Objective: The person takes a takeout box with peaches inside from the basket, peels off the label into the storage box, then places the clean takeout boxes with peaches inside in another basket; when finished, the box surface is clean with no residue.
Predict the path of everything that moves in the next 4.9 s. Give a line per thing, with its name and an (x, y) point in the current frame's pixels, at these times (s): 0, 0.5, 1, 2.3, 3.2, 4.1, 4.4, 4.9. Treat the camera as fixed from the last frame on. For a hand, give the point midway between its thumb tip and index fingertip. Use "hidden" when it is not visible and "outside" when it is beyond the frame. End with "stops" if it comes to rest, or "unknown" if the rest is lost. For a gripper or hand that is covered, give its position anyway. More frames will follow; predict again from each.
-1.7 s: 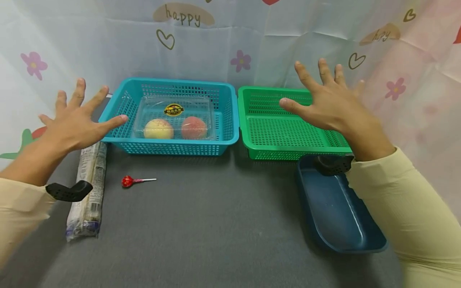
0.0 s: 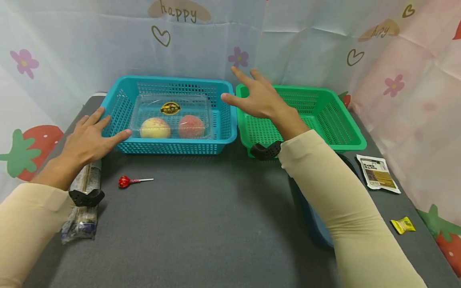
clear plastic takeout box with two peaches: (171, 117) (171, 117) (171, 117) (170, 117) (180, 103) (200, 112) (212, 123) (233, 154)
black and gold label sticker: (170, 108) (170, 108) (170, 108) (170, 108) (181, 86) (202, 92) (214, 104) (237, 136)
right hand: (225, 86) (209, 87) (199, 95) (193, 111) (212, 94) (247, 104) (261, 116) (282, 149)

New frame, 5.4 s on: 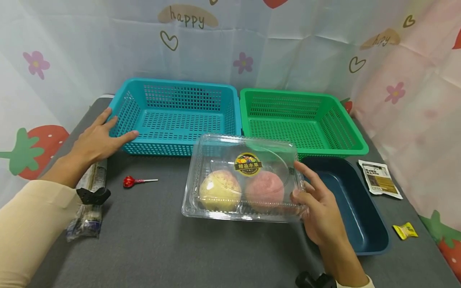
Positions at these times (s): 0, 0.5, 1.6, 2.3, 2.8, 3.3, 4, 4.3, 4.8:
clear plastic takeout box with two peaches: (244, 179) (245, 189) stops
black and gold label sticker: (247, 164) (247, 175) (246, 179) stops
left hand: (130, 126) (129, 125) (130, 125) (131, 96) (154, 122) (179, 152) (210, 168) (215, 172) (217, 177)
right hand: (287, 174) (282, 183) stops

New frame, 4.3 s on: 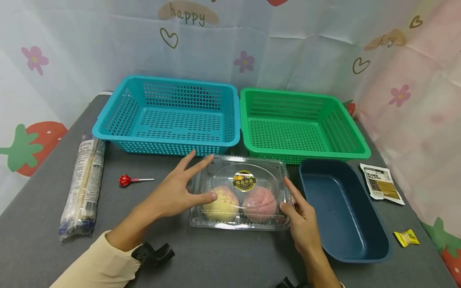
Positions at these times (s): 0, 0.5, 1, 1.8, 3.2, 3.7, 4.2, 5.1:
black and gold label sticker: (243, 181) (243, 181) (243, 181) (243, 181) (244, 181) (244, 180) (256, 173) (308, 173)
right hand: (277, 186) (277, 186) (282, 179) (244, 162) (243, 170) (243, 169) (255, 162) (304, 160)

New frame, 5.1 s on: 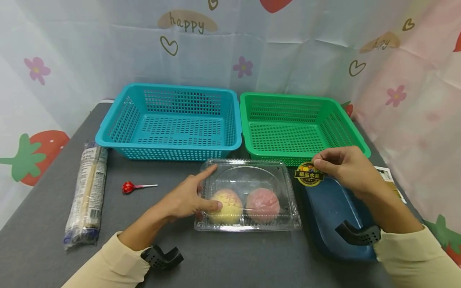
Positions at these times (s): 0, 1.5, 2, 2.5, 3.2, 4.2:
black and gold label sticker: (309, 174) (326, 198) (325, 200) stops
right hand: (304, 161) (319, 186) (317, 188) (323, 174) (345, 142) (340, 149)

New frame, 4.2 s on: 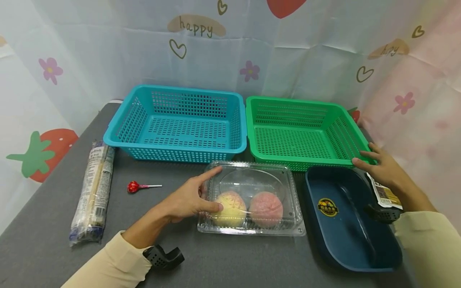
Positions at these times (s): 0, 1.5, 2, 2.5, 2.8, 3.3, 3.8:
clear plastic takeout box with two peaches: (250, 199) (302, 135) (321, 119) (326, 121) (324, 125) (314, 133) (309, 136)
left hand: (220, 184) (262, 117) (283, 103) (292, 108) (290, 113) (284, 122) (282, 126)

